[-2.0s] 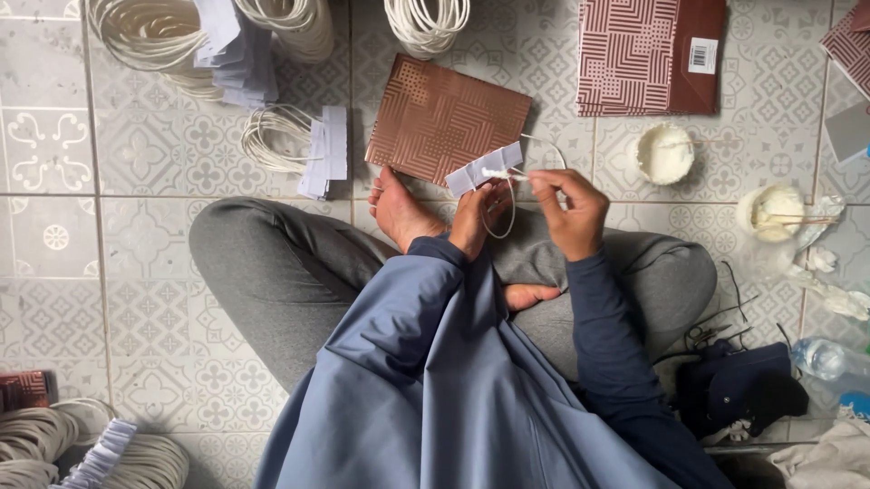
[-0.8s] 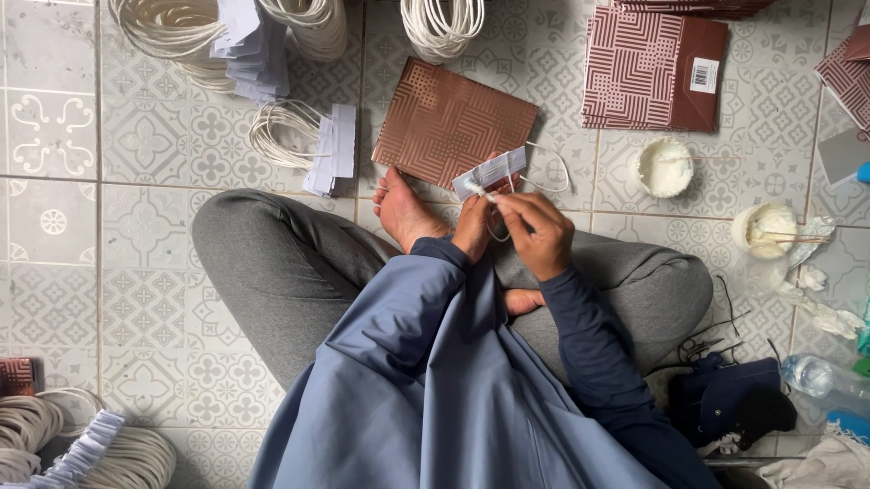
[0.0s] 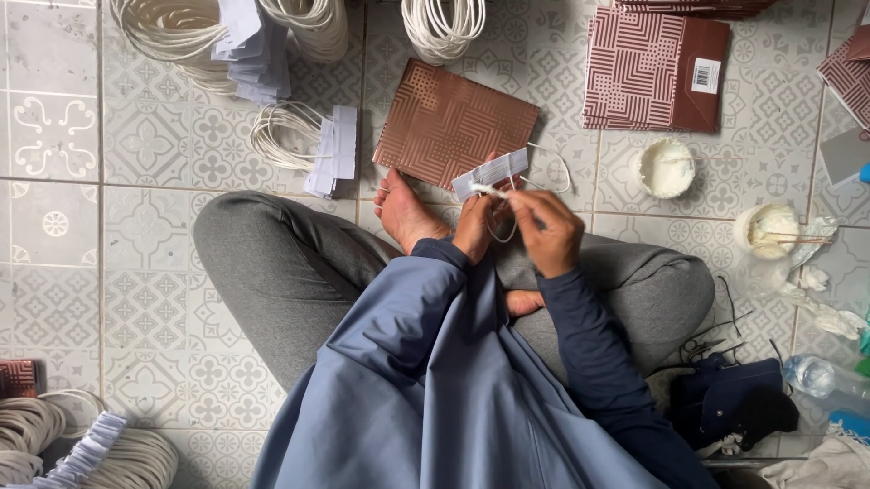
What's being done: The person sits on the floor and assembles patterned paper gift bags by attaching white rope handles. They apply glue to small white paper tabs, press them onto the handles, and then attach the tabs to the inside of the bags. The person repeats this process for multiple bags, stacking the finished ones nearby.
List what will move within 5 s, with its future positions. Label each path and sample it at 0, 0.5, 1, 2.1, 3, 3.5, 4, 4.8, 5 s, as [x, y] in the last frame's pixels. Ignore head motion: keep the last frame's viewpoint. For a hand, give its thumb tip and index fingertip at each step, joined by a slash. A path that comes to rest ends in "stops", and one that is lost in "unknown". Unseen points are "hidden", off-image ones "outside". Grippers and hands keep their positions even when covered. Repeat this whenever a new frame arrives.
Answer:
white rope handle with paper tab: [495, 189] [495, 187] [494, 189] [501, 194] [514, 199] [518, 193] [517, 197] [516, 178] [515, 175]
thin glue brush: [506, 196] [507, 201] [498, 211] [527, 184] [687, 183] stops
left hand: [497, 189]/[502, 187] [502, 187]/[506, 183] [499, 190]/[500, 191] [509, 192]/[502, 190] [519, 213]/[533, 196] [519, 213]/[527, 192] [519, 213]/[532, 197] [521, 206]/[527, 197] [523, 209]/[528, 203]
right hand: [516, 197]/[510, 193] [516, 198]/[508, 194] [503, 207]/[495, 204] [535, 189]/[528, 184] [681, 192]/[684, 184] [508, 215]/[506, 202] [506, 220]/[497, 205] [480, 198]/[483, 180] [479, 191]/[481, 177]

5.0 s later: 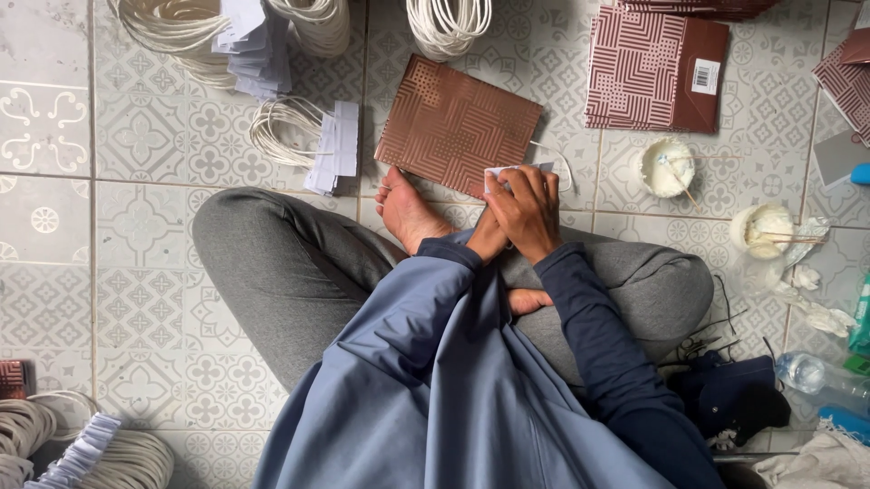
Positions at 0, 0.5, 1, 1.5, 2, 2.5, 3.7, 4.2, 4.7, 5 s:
white rope handle with paper tab: [519, 175] [524, 185] [510, 195] [525, 194] [656, 143] [706, 96] [525, 155] stops
left hand: [526, 209]/[531, 203] [528, 212]/[532, 214] [507, 202]/[511, 175] [519, 190]/[510, 165] [535, 207]/[545, 181] [522, 174]/[529, 156] [497, 155]/[507, 133] [503, 162]/[509, 137] stops
right hand: [484, 191]/[485, 177] [490, 198]/[499, 201] [496, 216]/[496, 209] [497, 216]/[505, 196] [618, 154]/[629, 148] [703, 114]/[706, 104] [548, 142]/[537, 139] [554, 140]/[543, 139] [547, 141]/[546, 144] [544, 145]/[551, 150]

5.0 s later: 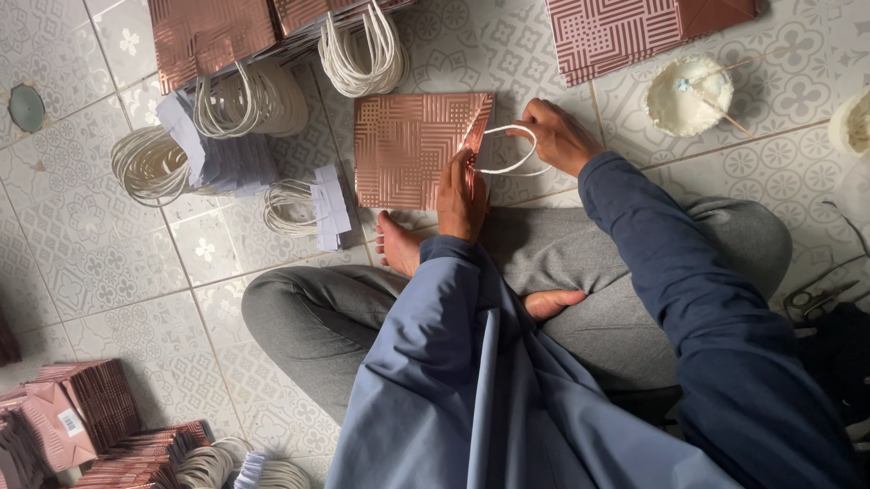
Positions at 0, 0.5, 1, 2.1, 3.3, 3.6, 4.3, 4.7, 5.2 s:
copper patterned paper bag: [421, 151] [421, 151] [423, 148] [423, 147] [419, 148] [418, 148] [414, 153] [418, 162] [369, 180]
white rope handle with paper tab: [508, 152] [511, 152] [520, 149] [523, 150] [527, 145] [526, 147] [521, 153] [513, 178] [479, 229]
left hand: [477, 174]/[471, 150] [485, 174]/[475, 148] [480, 132]/[473, 97] [493, 118]/[485, 87] [507, 91]/[492, 62] [508, 91]/[492, 61] [503, 91]/[488, 63] [415, 150]/[389, 132] [410, 215]/[358, 216]
right hand: [519, 133]/[530, 134] [516, 132]/[533, 130] [523, 127]/[531, 128] [515, 133]/[513, 125] [537, 128]/[535, 119] [532, 135]/[532, 120] [510, 124]/[505, 93] [480, 137]/[486, 108] [404, 175]/[402, 159]

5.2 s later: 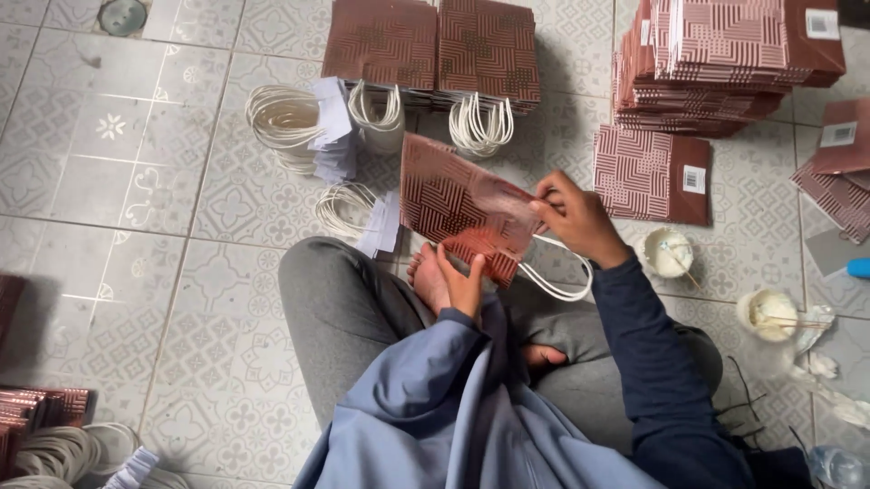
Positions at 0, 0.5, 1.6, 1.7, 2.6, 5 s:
copper patterned paper bag: [469, 206] [504, 28] [494, 72] stops
white rope handle with paper tab: [555, 268] [525, 134] hidden hidden hidden hidden
patterned paper bag with barcode: [652, 175] [652, 175] [631, 177] [634, 175] [674, 149] [488, 210]
left hand: [476, 248]/[427, 233] [455, 81]/[433, 52] [596, 199]/[601, 168] [594, 217]/[598, 186] [597, 185]/[591, 148] [429, 226]/[420, 212]
right hand: [536, 205]/[540, 193] [561, 84]/[579, 65] [679, 192]/[689, 185] [684, 203]/[694, 197] [708, 180]/[723, 167] [382, 213]/[385, 198]

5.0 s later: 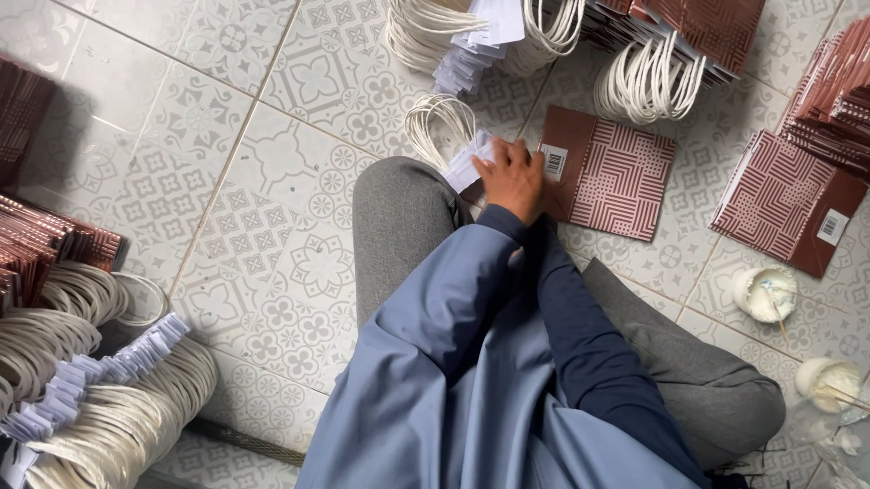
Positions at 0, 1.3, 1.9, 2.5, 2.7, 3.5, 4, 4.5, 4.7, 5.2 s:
thin glue brush: [778, 314] [778, 314] [778, 314] [813, 315] [815, 320] [798, 296] [739, 290] [747, 279] [709, 297] [728, 289]
white rope handle with paper tab: hidden [662, 255] [678, 276] [668, 261] [665, 258] [664, 249] [655, 243] [656, 242] [647, 237] [649, 240]
white rope handle with paper tab: hidden [663, 261] [686, 298] stops
left hand: [544, 178]/[539, 159] [642, 263]/[640, 260] [671, 287]/[677, 283] [660, 271]/[663, 274] [658, 268]/[662, 273] [655, 262]/[660, 263] [648, 255]/[656, 256] [653, 258]/[659, 256] [640, 253]/[646, 252] [643, 254]/[649, 254]
right hand: [509, 149]/[517, 131] [702, 268]/[718, 246] [737, 289]/[753, 274] [812, 317]/[823, 305] [824, 324]/[826, 312] [816, 311]/[816, 301] [737, 289]/[735, 283] [746, 285]/[743, 278] [707, 298]/[703, 293] [722, 292]/[718, 285]

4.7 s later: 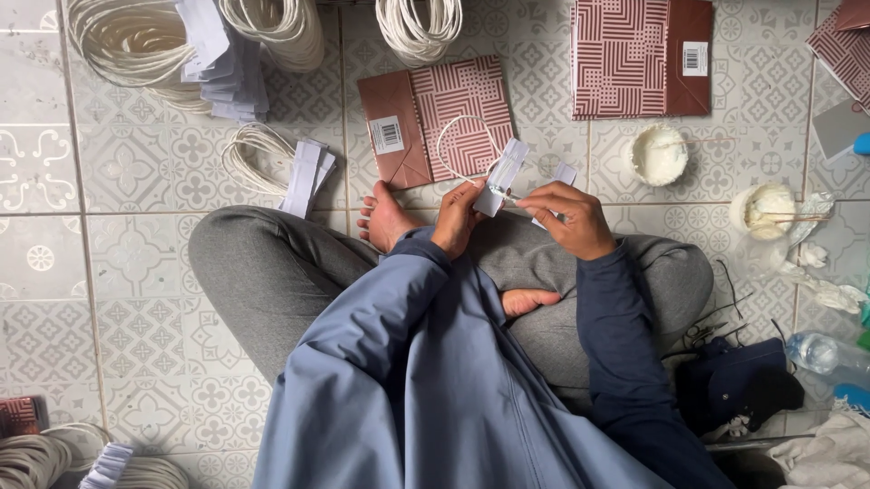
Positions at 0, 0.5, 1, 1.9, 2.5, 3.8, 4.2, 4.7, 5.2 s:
thin glue brush: [525, 201] [539, 185] [540, 190] [702, 146] [675, 168] [694, 174] stops
patterned paper bag with barcode: [436, 122] [436, 122] [436, 122] [436, 122] [436, 122] [439, 127] [423, 138] stops
white rope handle with paper tab: [484, 163] [485, 165] [484, 164] [496, 166] [497, 167] [613, 152] [591, 151] [538, 174] [503, 150]
left hand: [482, 181]/[493, 176] [484, 181]/[495, 177] [482, 180]/[493, 175] [494, 185]/[505, 181] [494, 183]/[507, 180] [523, 156]/[506, 112] [487, 176]/[472, 134] [472, 159]/[472, 135] [475, 158]/[476, 135]
right hand: [528, 202]/[520, 200] [542, 188]/[533, 184] [542, 190]/[534, 187] [696, 170]/[705, 153] [676, 174]/[688, 177] [647, 148]/[637, 135] [609, 141]/[615, 132] [545, 148]/[541, 141] [519, 125]/[515, 121]

